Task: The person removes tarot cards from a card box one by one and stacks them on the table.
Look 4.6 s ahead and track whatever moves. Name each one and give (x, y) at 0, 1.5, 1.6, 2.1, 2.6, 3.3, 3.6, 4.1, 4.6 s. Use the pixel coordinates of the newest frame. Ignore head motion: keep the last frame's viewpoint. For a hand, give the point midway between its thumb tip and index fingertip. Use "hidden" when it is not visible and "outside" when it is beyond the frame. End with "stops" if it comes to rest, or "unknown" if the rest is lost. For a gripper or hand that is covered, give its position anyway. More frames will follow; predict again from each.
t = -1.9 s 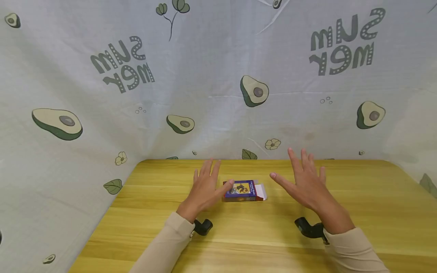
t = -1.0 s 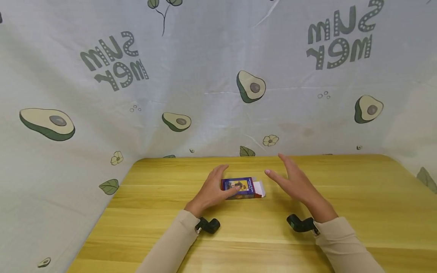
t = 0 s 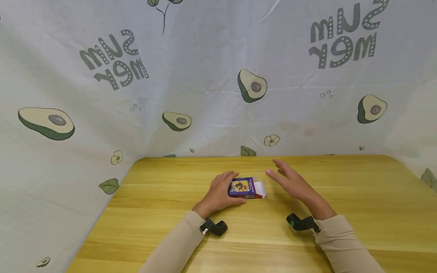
right hand: (280, 165) (268, 170) (268, 171) (266, 174) (264, 176) (265, 179) stops

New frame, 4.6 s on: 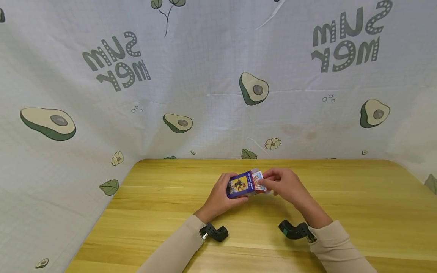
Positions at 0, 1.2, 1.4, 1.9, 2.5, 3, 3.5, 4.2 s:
tarot card with orange figure and wands: (259, 181) (264, 178) (265, 178) (268, 176) (275, 173) (280, 173) (284, 175) (292, 181)
right hand: (269, 181) (282, 174) (284, 173) (290, 170) (298, 165) (302, 164) stops

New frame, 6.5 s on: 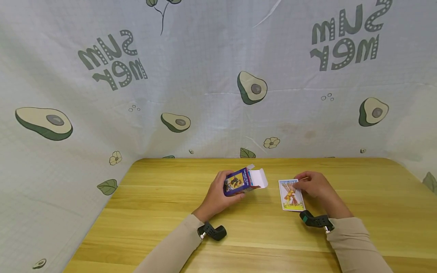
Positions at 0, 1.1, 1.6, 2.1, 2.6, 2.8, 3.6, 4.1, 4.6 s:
right hand: (305, 184) (305, 187) (306, 187) (308, 182) (303, 173) (299, 170) (286, 163) (277, 166) (269, 169)

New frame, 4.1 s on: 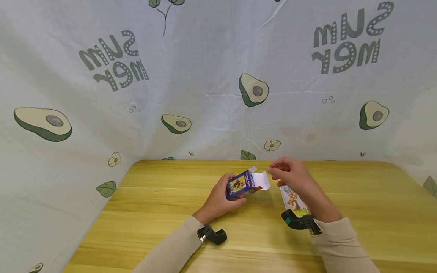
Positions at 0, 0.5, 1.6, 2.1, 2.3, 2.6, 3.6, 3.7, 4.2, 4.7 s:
tarot card with blue-robed figure: hidden hidden hidden (254, 178) (255, 178) (256, 178) (259, 179) (259, 179) (261, 177) (264, 177)
right hand: (278, 168) (271, 172) (264, 185) (265, 184) (265, 184) (266, 183) (273, 177) (274, 177) (278, 176) (282, 174)

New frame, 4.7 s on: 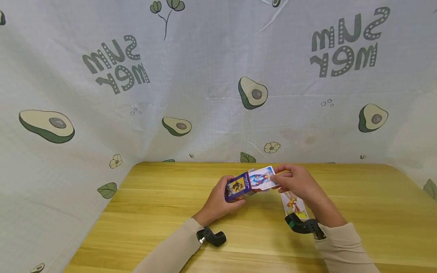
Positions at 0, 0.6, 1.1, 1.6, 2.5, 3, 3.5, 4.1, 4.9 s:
tarot card with blue-robed figure: (263, 179) (265, 177) (270, 176) (273, 173) (282, 171) (285, 171) (287, 172) (291, 175) (296, 180)
right hand: (281, 176) (287, 174) (292, 173) (297, 169) (307, 166) (309, 164) (310, 163) (309, 164) (312, 167)

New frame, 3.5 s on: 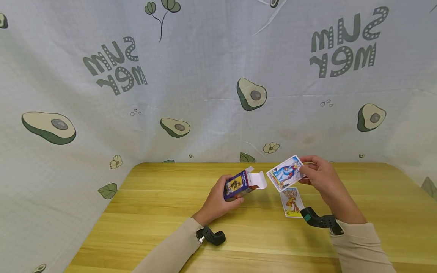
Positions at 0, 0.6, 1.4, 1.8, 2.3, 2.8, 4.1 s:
tarot card with blue-robed figure: (286, 173) (290, 176) (295, 181) (296, 184) (295, 188) (295, 194) (295, 199)
right hand: (309, 164) (308, 165) (311, 168) (310, 170) (308, 176) (307, 182) (308, 188)

